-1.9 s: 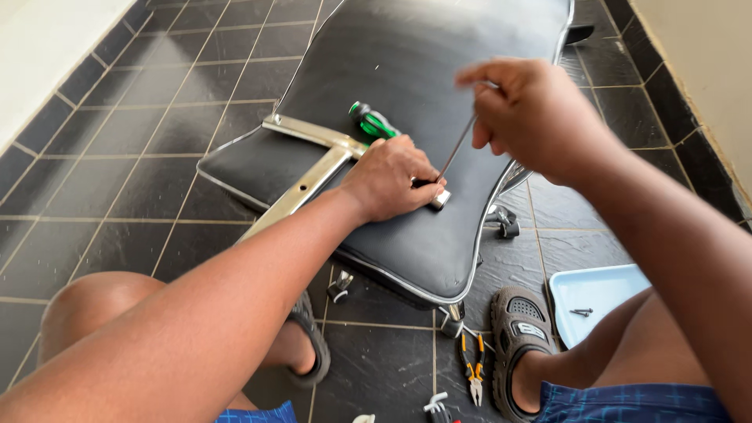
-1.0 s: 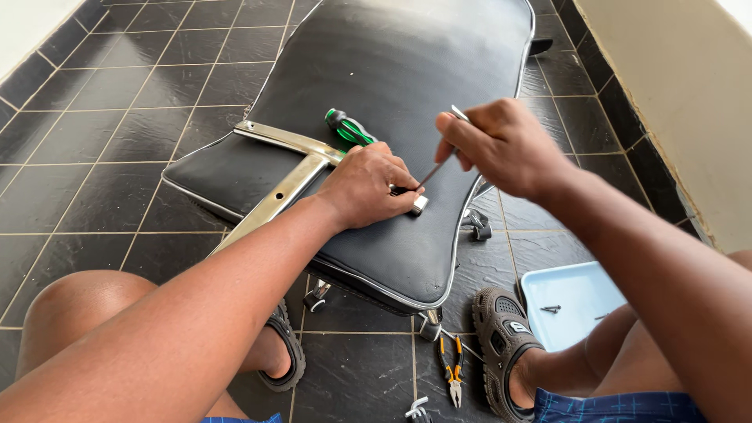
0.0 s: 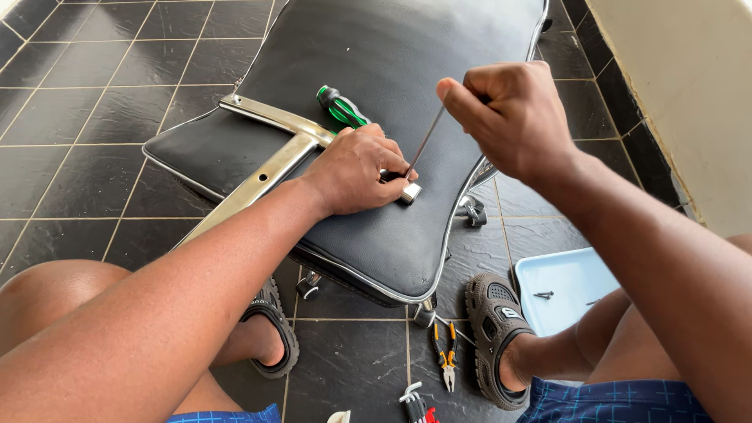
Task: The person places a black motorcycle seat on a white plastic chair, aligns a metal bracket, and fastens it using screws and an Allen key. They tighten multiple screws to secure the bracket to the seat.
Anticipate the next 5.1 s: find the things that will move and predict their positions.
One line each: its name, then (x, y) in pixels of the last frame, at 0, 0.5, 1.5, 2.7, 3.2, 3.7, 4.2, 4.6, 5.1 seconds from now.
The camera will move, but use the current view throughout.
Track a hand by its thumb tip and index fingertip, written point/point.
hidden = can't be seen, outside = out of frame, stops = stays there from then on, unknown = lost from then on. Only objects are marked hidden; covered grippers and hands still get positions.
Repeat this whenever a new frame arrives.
silver Allen key: (430, 132) (435, 148) (436, 139) (439, 133) (429, 133) (439, 138) (447, 126) (461, 121) (455, 114)
black padded seat: (370, 96) (370, 96) (370, 96) (370, 96) (370, 96) (370, 96) (356, 102) (347, 102) (360, 98)
T-shaped chrome bracket: (307, 140) (307, 141) (311, 142) (309, 146) (309, 145) (311, 148) (314, 149) (325, 157) (328, 157)
left hand: (407, 183)/(408, 183) (410, 187)/(408, 183) (414, 184)/(404, 184) (417, 183)/(410, 184) (417, 182)/(407, 184) (418, 184)/(411, 183) (424, 176)/(421, 174) (439, 171)/(435, 171) (441, 173)/(430, 176)
right hand: (442, 85)/(476, 129) (477, 127)/(433, 137) (456, 70)/(436, 88) (444, 88)/(450, 132) (473, 79)/(428, 95) (475, 90)/(446, 115) (463, 66)/(461, 98) (459, 65)/(471, 92) (468, 54)/(467, 83)

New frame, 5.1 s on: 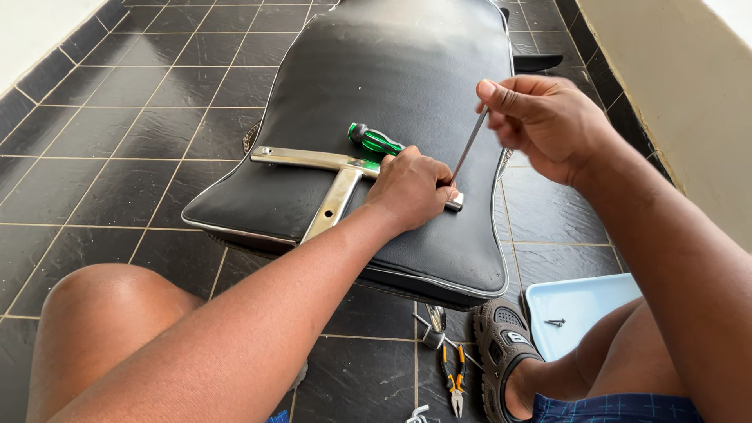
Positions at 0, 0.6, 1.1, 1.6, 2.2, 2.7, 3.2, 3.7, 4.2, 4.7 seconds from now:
silver Allen key: (472, 137) (475, 137) (480, 111) (432, 96) (386, 129) (384, 129) (382, 134) (366, 138) (318, 146) (311, 152)
black padded seat: (383, 122) (383, 122) (383, 122) (383, 122) (368, 124) (373, 130) (370, 130) (363, 129) (356, 142) (362, 143)
T-shaped chrome bracket: (350, 174) (350, 169) (352, 172) (355, 168) (370, 167) (433, 166) (436, 162) (432, 160) (440, 171) (444, 168)
small silver screw: (267, 152) (267, 152) (267, 152) (267, 152) (267, 152) (267, 152) (267, 152) (267, 152) (310, 201) (316, 201)
left hand: (457, 191)/(446, 194) (457, 191)/(450, 191) (459, 190)/(453, 194) (359, 114)/(357, 110) (301, 152)/(278, 158) (337, 191)/(311, 174) (335, 188)/(334, 196) (333, 193)/(348, 206) (337, 197)/(342, 206) (340, 198)/(325, 204)
right hand: (486, 85)/(484, 110) (490, 82)/(490, 129) (483, 97)/(479, 113) (476, 88)/(460, 98) (416, 108)/(404, 114) (412, 96)/(399, 110) (397, 101)/(388, 118) (374, 105)/(364, 120) (307, 109)/(311, 127) (286, 127)/(298, 136)

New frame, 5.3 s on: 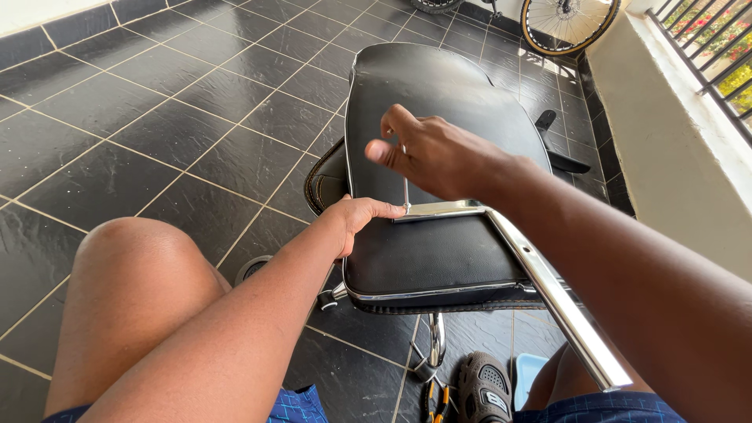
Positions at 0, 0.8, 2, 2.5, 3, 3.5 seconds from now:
silver Allen key: (407, 182) (407, 167) stops
T-shaped chrome bracket: (493, 214) (494, 213) (499, 212) (497, 211) (497, 214) (475, 210)
left hand: (401, 211)/(369, 209) (401, 212)/(380, 220) (415, 216)/(408, 210) stops
right hand: (377, 146)/(396, 132) (411, 103)/(394, 143) (392, 122)/(401, 149) (417, 113)/(385, 132) (404, 119)/(405, 118) (398, 121)/(416, 115)

